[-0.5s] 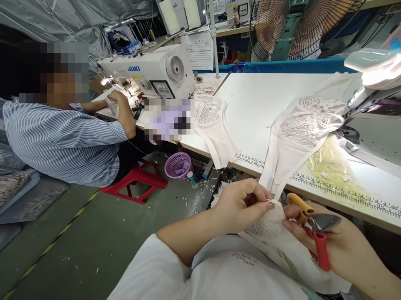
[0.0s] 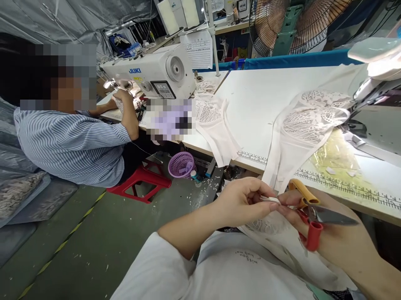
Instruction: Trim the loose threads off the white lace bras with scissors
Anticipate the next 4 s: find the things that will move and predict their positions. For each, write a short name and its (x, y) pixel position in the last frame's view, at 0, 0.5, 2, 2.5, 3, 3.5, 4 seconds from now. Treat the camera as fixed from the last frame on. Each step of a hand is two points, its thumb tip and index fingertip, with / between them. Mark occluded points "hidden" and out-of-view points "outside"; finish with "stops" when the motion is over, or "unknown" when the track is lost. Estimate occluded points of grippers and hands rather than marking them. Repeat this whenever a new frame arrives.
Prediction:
scissors with red and yellow handles: (315, 214) hidden (315, 280) (359, 235) outside stops
white lace bra: (276, 229) (279, 216) (278, 228) (305, 202) (298, 200) (280, 203) (285, 201)
left hand: (282, 210)/(273, 201) (263, 196)/(265, 198) (253, 199)/(253, 199) (262, 171)/(261, 171) (264, 175)/(269, 173) (257, 181)/(265, 178) (258, 188)/(268, 185)

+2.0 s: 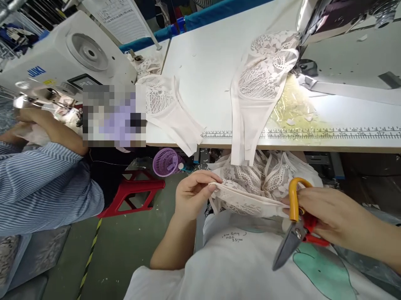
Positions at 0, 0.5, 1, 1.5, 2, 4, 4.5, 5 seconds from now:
scissors with red and yellow handles: (297, 223) (322, 174) (353, 112) stops
white lace bra: (251, 203) (266, 170) (259, 171) (244, 180) (246, 178) (261, 201) (278, 191) (285, 188)
left hand: (218, 187)/(217, 187) (222, 153)/(221, 153) (222, 158)/(224, 154) (216, 167)/(220, 162) (215, 176)/(221, 171) (232, 219)/(229, 226) (244, 189)/(252, 184) (239, 187)/(245, 184)

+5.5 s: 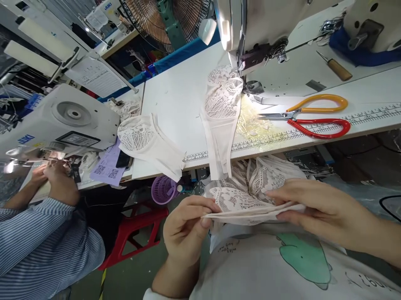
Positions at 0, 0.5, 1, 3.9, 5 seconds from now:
white lace bra: (247, 208) (234, 210) (223, 202) (224, 239) (262, 201)
left hand: (209, 220)/(211, 214) (203, 226)/(205, 219) (201, 215)/(202, 209) (207, 212)/(197, 197) (236, 198)/(236, 201)
right hand: (281, 211)/(268, 204) (269, 207)/(259, 211) (243, 199)/(243, 205) unknown

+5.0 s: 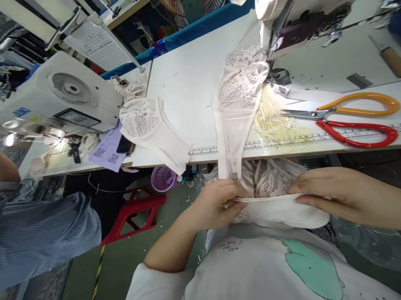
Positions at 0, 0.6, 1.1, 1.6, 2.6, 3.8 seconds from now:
white lace bra: (276, 211) (278, 202) (265, 204) (268, 199) (278, 198) (269, 202)
left hand: (245, 204)/(245, 207) (230, 198)/(235, 202) (234, 185)/(234, 188) (234, 183)/(235, 185) (237, 193)/(241, 194) (235, 192)/(236, 195)
right hand: (296, 199)/(288, 202) (326, 185)/(330, 190) (304, 193)/(308, 193) (308, 183)/(307, 187) (317, 185)/(311, 182) (302, 187)/(293, 182)

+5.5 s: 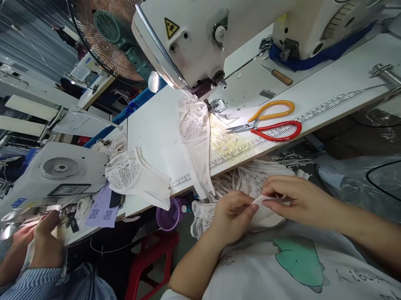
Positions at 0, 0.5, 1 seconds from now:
white lace bra: (263, 214) (268, 209) (262, 205)
left hand: (259, 207)/(260, 212) (259, 198)/(256, 204) (243, 197)/(243, 203)
right hand: (263, 198)/(268, 204) (269, 181)/(266, 184) (288, 130)/(287, 127)

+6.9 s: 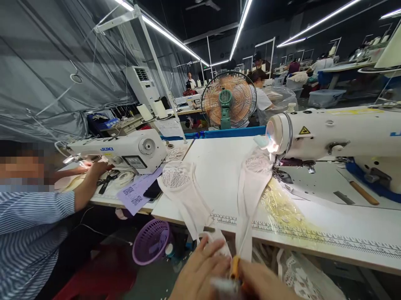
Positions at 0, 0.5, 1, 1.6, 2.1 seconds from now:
scissors with red and yellow handles: (233, 282) (278, 273) (268, 283) (268, 259) (265, 242)
white lace bra: (219, 254) outside outside outside (283, 289)
left hand: (215, 282)/(224, 261) (224, 293)/outside outside/(263, 292) (262, 290)/(266, 283) (268, 279)/(251, 272)
right hand: (233, 298)/(236, 292) (294, 276)/(290, 281) (287, 287)/(283, 286) (285, 270)/(285, 270) (281, 255)/(278, 250)

